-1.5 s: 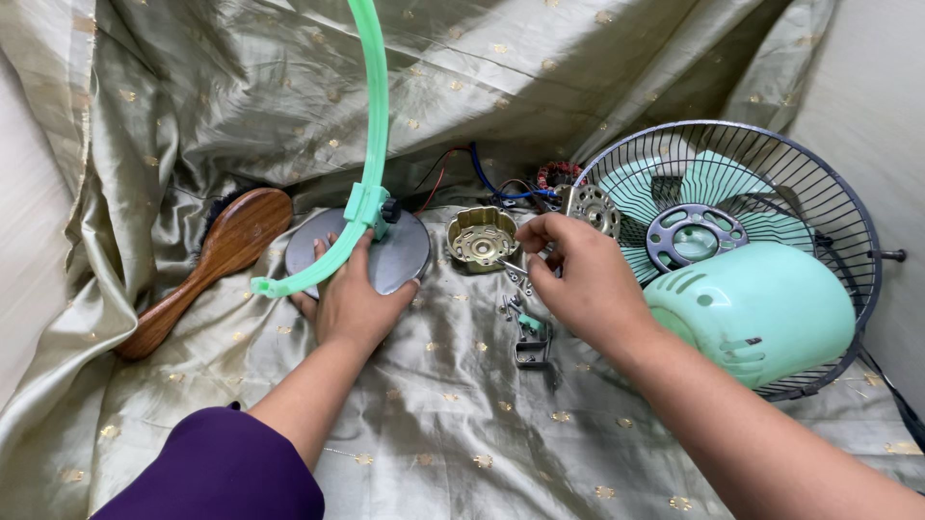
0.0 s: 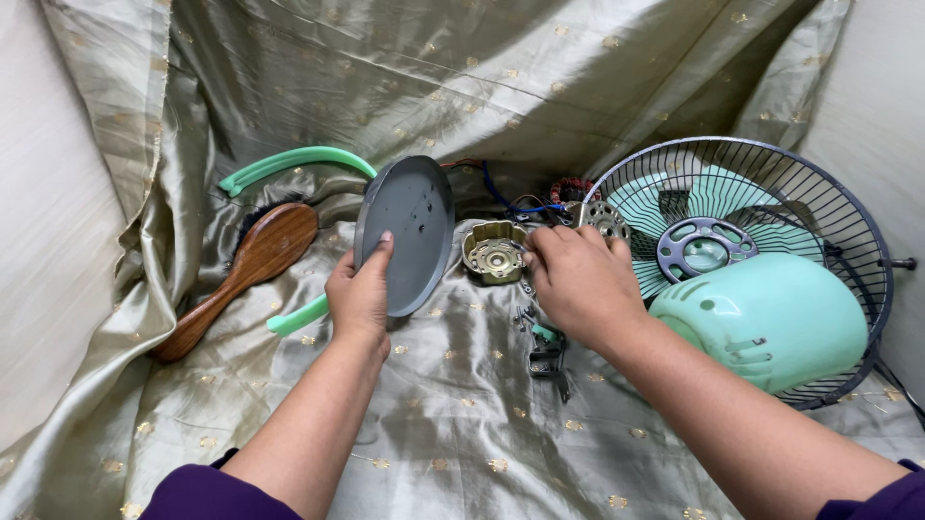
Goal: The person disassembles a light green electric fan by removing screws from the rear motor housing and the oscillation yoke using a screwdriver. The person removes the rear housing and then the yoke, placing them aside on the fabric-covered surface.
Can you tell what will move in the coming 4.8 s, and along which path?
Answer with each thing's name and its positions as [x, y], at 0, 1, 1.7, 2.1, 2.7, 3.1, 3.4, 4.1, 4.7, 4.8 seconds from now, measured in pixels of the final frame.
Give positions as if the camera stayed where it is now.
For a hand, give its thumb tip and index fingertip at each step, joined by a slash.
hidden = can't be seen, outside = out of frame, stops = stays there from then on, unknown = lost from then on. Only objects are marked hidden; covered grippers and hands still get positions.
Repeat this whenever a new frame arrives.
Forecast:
grey round fan base with green yoke: [405, 235] [397, 233] [414, 195] [414, 231] [387, 246] [414, 235] [414, 231] [412, 247] stops
black-handled screwdriver: hidden [470, 236] [504, 292] [467, 268] [502, 291] [504, 287] [519, 282] [519, 297] [515, 295] [511, 290]
left hand: [385, 238]/[387, 243] [385, 256]/[328, 229] [446, 214]/[441, 218] [395, 192]/[392, 186] [376, 293]/[334, 283] [410, 290]/[371, 264] [411, 290]/[375, 261] [391, 319]/[371, 284] [389, 305]/[366, 276] [389, 308]/[366, 278]
right hand: [532, 256]/[533, 247] [444, 234]/[439, 220] [443, 271]/[439, 235] [464, 298]/[457, 262] [496, 278]/[488, 317] [503, 279]/[501, 292] [521, 276]/[512, 283] [520, 289]/[517, 303] [523, 313]/[513, 286] [518, 309]/[509, 282]

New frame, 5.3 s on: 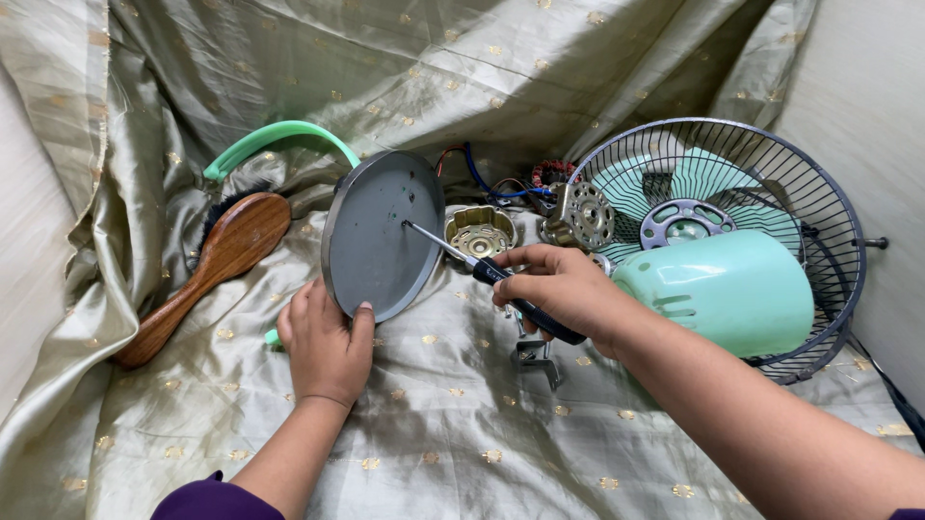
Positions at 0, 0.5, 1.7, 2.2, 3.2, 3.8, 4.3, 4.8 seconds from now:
right hand: [503, 294]/[491, 270] [500, 293]/[489, 268] [497, 299]/[492, 267] [503, 302]/[490, 254] [518, 271]/[494, 258] [511, 271]/[490, 261] [514, 262]/[499, 268] [511, 255]/[493, 254]

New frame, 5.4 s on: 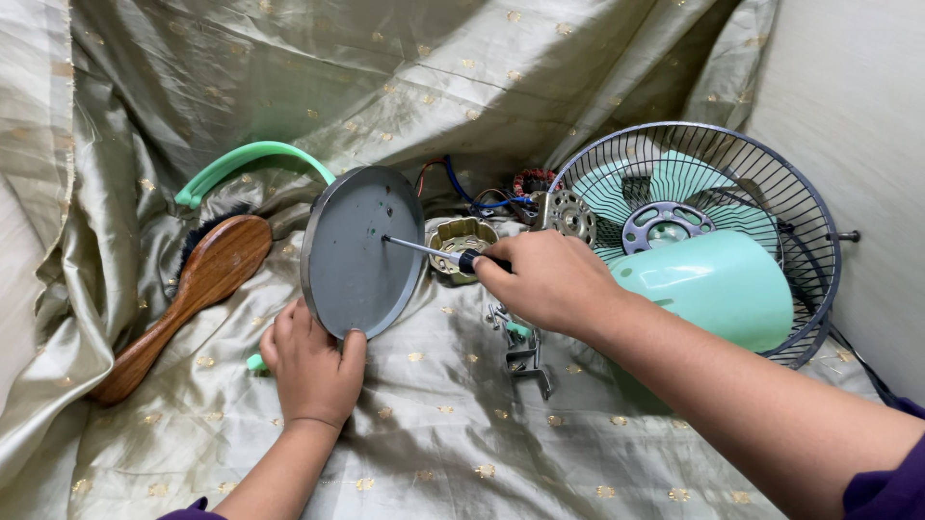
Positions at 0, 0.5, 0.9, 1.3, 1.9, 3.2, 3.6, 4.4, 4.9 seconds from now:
left hand: [356, 336]/[332, 298] [357, 338]/[352, 324] [357, 339]/[350, 326] [357, 338]/[350, 327] [359, 337]/[347, 321] [361, 338]/[349, 322] [360, 337]/[351, 326] [361, 336]/[346, 319] [359, 336]/[351, 330]
right hand: [487, 271]/[491, 267] [497, 259]/[482, 237] [468, 286]/[487, 279] [475, 288]/[460, 254] [478, 278]/[486, 251] [498, 278]/[470, 241] [468, 261]/[464, 246] [491, 273]/[478, 250] [477, 283]/[460, 253]

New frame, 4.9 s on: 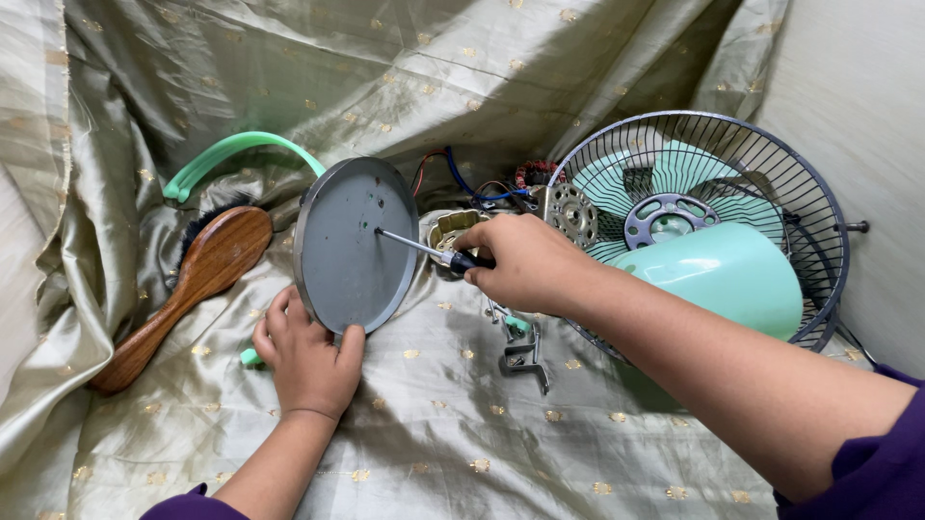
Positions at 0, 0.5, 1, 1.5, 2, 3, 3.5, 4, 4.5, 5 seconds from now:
black-handled screwdriver: [460, 261] [466, 249] [476, 249] [481, 234] [475, 230] [472, 208] stops
left hand: [356, 331]/[349, 324] [360, 329]/[355, 320] [360, 335]/[353, 309] [361, 333]/[328, 284] [375, 333]/[331, 285] [370, 334]/[340, 291] stops
right hand: [474, 278]/[457, 247] [487, 257]/[460, 234] [477, 260]/[474, 243] [492, 253]/[476, 226] [481, 251]/[466, 220] [496, 224]/[485, 206] [511, 227]/[479, 209] [504, 226]/[498, 204] [494, 235]/[489, 219] [505, 230]/[488, 215]

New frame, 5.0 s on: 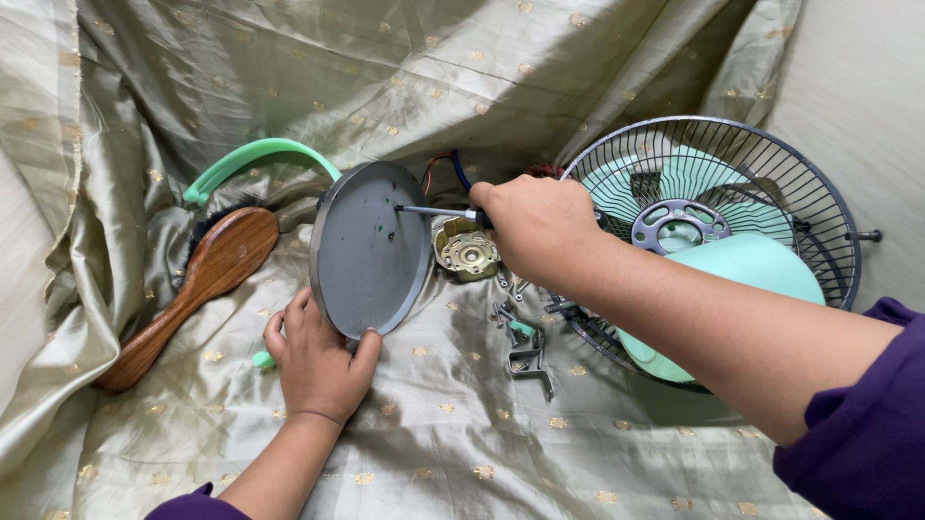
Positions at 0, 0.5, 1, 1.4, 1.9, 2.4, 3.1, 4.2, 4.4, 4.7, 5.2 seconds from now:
right hand: [513, 232]/[495, 217] [509, 221]/[494, 202] [493, 232]/[498, 211] [500, 233]/[498, 205] [505, 228]/[500, 207] [503, 231]/[499, 208] [487, 241]/[490, 209] [515, 236]/[501, 202] [516, 229]/[495, 204] [504, 242]/[494, 213] [524, 232]/[493, 200]

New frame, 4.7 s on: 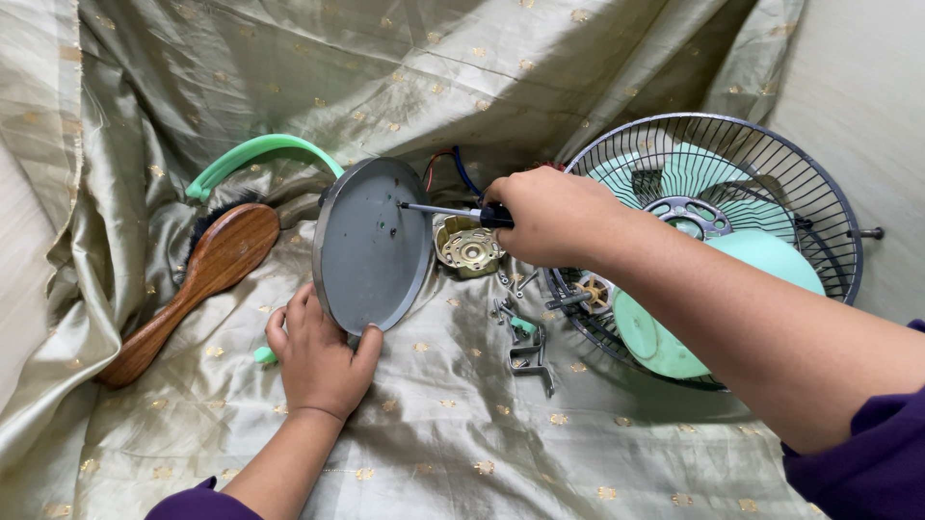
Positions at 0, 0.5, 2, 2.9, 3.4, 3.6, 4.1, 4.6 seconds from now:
right hand: [506, 240]/[496, 211] [526, 230]/[496, 198] [522, 231]/[500, 204] [523, 239]/[500, 205] [507, 239]/[497, 197] [506, 240]/[504, 204] [510, 234]/[503, 205] [508, 246]/[504, 215]

